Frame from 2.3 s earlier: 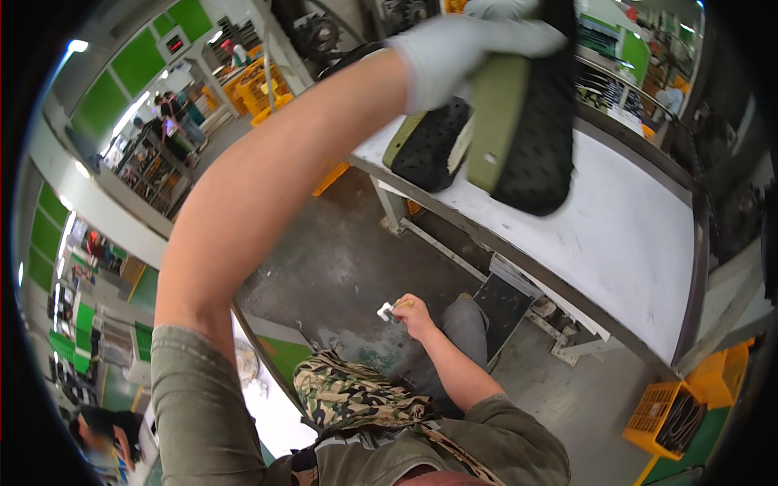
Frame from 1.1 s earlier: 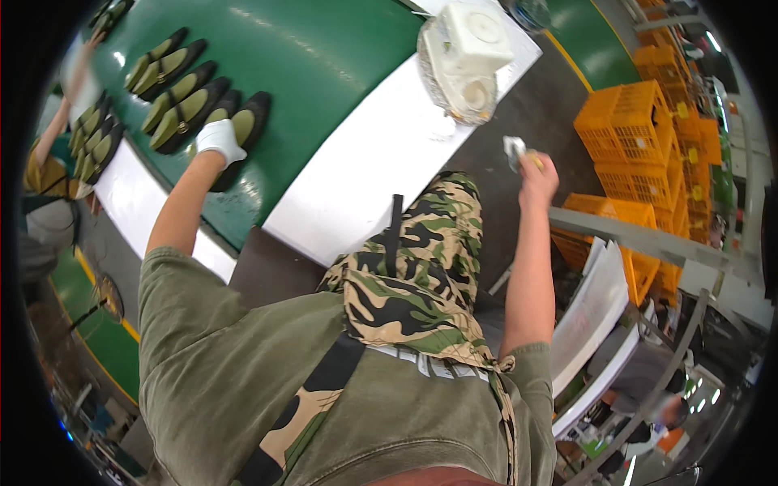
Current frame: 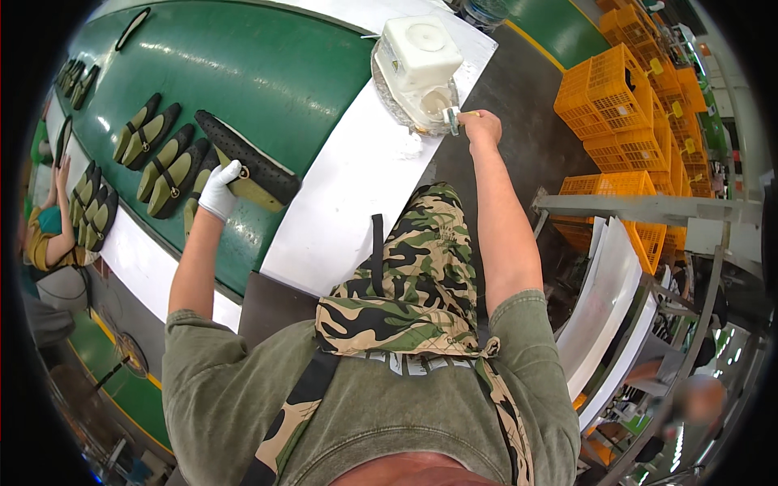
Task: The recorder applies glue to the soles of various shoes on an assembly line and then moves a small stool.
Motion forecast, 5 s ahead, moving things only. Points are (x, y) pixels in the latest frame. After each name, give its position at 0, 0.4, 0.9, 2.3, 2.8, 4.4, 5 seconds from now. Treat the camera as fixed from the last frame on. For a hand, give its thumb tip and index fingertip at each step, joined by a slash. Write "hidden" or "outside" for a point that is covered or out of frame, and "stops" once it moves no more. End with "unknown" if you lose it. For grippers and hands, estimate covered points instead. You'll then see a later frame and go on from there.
yellow-handled glue brush: (455, 119) (479, 134) (554, 195) (616, 269) (554, 310) (532, 290) (548, 219)
olive and black shoe: (249, 160) (343, 125) (469, 192) (546, 275) (540, 238) hidden hidden
olive and black shoe: (201, 185) (201, 185) (201, 185) hidden hidden hidden (224, 207)
left hand: (241, 164)/(248, 154) (375, 170)/(361, 105) (488, 191)/(507, 157) (547, 290)/(545, 263) (549, 225)/(545, 222) (641, 297)/(652, 262) (237, 217)/(215, 209)
right hand: (461, 116)/(467, 119) (490, 133)/(494, 137) (556, 193)/(565, 196) (613, 275)/(617, 278) (551, 314)/(562, 314) (534, 297)/(536, 295) (560, 227)/(557, 216)

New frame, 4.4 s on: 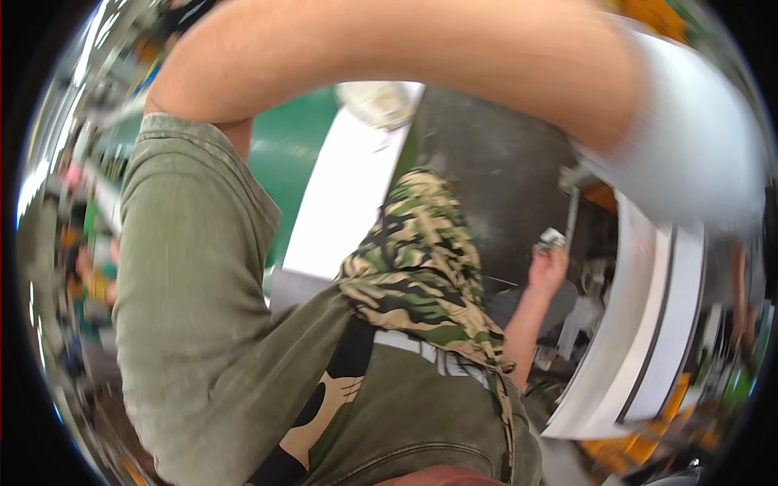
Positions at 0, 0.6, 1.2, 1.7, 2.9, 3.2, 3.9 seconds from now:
yellow-handled glue brush: (551, 242) (531, 160) (440, 118) (422, 131) (417, 89) (425, 113) (480, 183)
olive and black shoe: hidden (253, 228) (291, 146) (333, 144) (374, 153) (386, 154) (448, 141)
left hand: (597, 137)/(594, 102) (268, 236)/(252, 236) (301, 161)/(304, 142) (377, 172)/(376, 135) (372, 176)/(396, 127) (380, 164)/(407, 130) (433, 135)/(458, 121)
right hand: (555, 248)/(557, 246) (544, 160)/(540, 154) (441, 115)/(451, 113) (421, 127)/(431, 126) (417, 89)/(434, 84) (423, 116)/(442, 113) (479, 194)/(497, 191)

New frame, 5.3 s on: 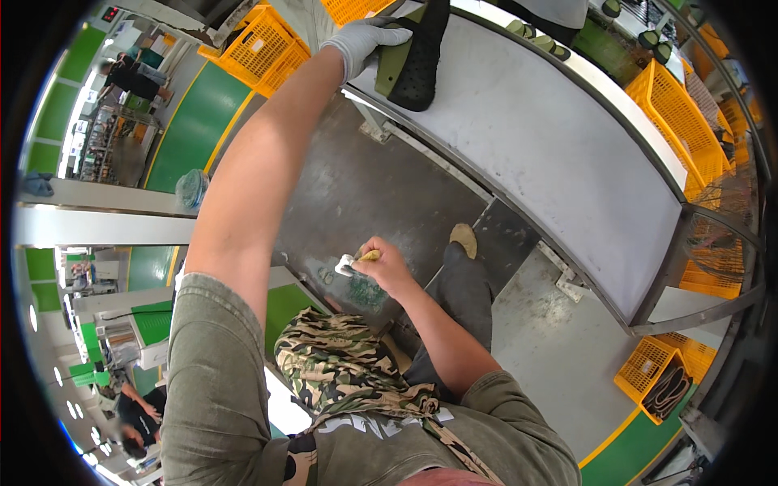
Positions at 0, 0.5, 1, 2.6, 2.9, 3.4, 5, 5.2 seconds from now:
yellow-handled glue brush: (355, 261) (371, 229) (370, 228) (221, 408) (231, 384) (188, 381) (267, 397) (277, 396)
olive and black shoe: (415, 55) (354, 62) stops
olive and black shoe: hidden hidden (293, 459) (227, 433) (223, 431) (228, 426) (245, 392) (242, 385)
left hand: (407, 31)/(405, 26) (267, 283)/(261, 255) (303, 461)/(292, 461) (260, 408)/(233, 398) (257, 407)/(227, 395) (262, 423)/(244, 389) (238, 384)/(239, 359) (233, 379)/(231, 355)
right hand: (354, 264)/(363, 258) (373, 228)/(377, 222) (367, 220)/(372, 220) (216, 407)/(218, 398) (227, 384)/(230, 378) (190, 383)/(188, 375) (271, 400)/(271, 390) (280, 400)/(279, 388)

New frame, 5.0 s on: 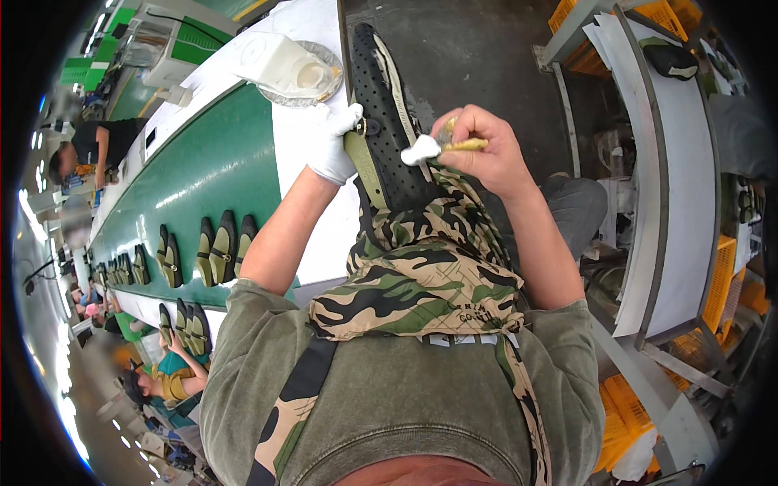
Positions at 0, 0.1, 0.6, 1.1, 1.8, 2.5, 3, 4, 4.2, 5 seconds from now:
yellow-handled glue brush: (438, 147) (455, 156) (525, 127) (519, 124) (537, 118) (334, 64) (324, 69) (302, 113) (292, 113) (208, 103)
olive and black shoe: (387, 122) (389, 113) (485, 22) (710, 118) (695, 115) stops
olive and black shoe: (246, 243) (246, 243) (246, 243) (246, 243) (246, 243) (260, 248) (259, 249) (219, 182) (226, 182) (237, 164)
left hand: (363, 110)/(380, 90) (361, 100)/(373, 78) (450, 8)/outside (719, 113)/(705, 103) (432, 117)/(434, 93) (271, 261)/(257, 254) (271, 262)/(259, 258) (270, 178)/(227, 155) (280, 171)/(233, 141) (282, 185)/(267, 145)
right hand: (441, 156)/(460, 144) (455, 164)/(473, 150) (523, 133)/(532, 132) (518, 124)/(526, 127) (544, 119)/(545, 119) (336, 64)/(338, 58) (328, 67)/(326, 65) (297, 109)/(304, 103) (286, 110)/(294, 104) (198, 103)/(210, 89)

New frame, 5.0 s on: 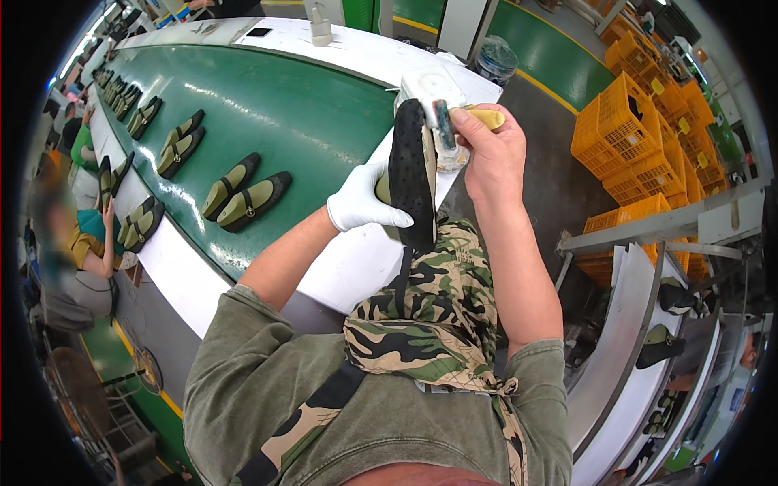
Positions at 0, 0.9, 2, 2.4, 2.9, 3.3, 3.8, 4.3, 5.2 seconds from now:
yellow-handled glue brush: (457, 120) (456, 196) (567, 305) (542, 307) (546, 309) (550, 297) (556, 240) (486, 179) (534, 216)
olive and black shoe: (410, 176) (434, 198) (605, 242) (677, 364) (634, 407) (675, 393) stops
olive and black shoe: (255, 200) (255, 200) (255, 200) (255, 200) (255, 200) (255, 200) (276, 206) (362, 166) (479, 221)
left hand: (410, 221)/(410, 174) (410, 183)/(428, 170) (596, 223)/(598, 205) (697, 381)/(690, 371) (657, 407)/(656, 398) (337, 206)/(327, 185) (268, 225)/(259, 208) (352, 178)/(365, 153) (483, 235)/(507, 201)
right hand: (456, 111)/(466, 113) (457, 196)/(467, 192) (562, 309)/(569, 309) (541, 308)/(544, 311) (545, 308)/(549, 306) (558, 301)/(554, 297) (569, 241)/(566, 237) (488, 176)/(497, 178) (539, 214)/(544, 212)

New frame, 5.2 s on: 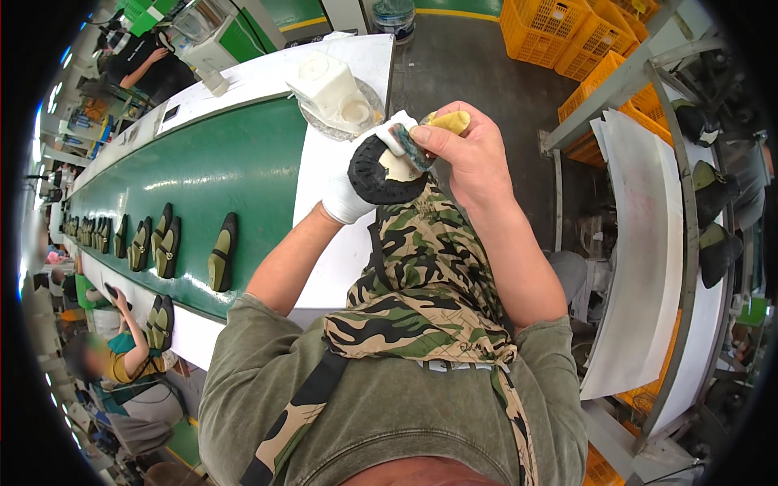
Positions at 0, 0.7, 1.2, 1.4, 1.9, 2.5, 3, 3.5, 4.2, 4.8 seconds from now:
yellow-handled glue brush: (417, 135) (458, 81) (456, 107) (467, 165) (507, 215) (532, 211) (530, 211) (543, 227) (523, 160) (456, 127)
olive and black shoe: (388, 169) (412, 177) (424, 179) (438, 176) (464, 171) (731, 164) (723, 349) hidden hidden hidden
olive and black shoe: (222, 252) (222, 252) (222, 252) (222, 252) (222, 252) (222, 252) (222, 252) (222, 252) (248, 242) (287, 175)
left hand: (407, 178)/(412, 135) (407, 191)/(420, 154) (401, 165)/(426, 147) (410, 152)/(425, 126) (424, 139)/(439, 124) (739, 115)/(726, 111) unknown
right hand: (418, 130)/(430, 124) (456, 84)/(476, 83) (459, 112)/(474, 108) (469, 174)/(489, 167) (506, 229)/(521, 218) (530, 214)/(537, 216) (530, 213)/(535, 215) (554, 222)/(552, 214) (535, 158)/(531, 156) (459, 125)/(466, 123)

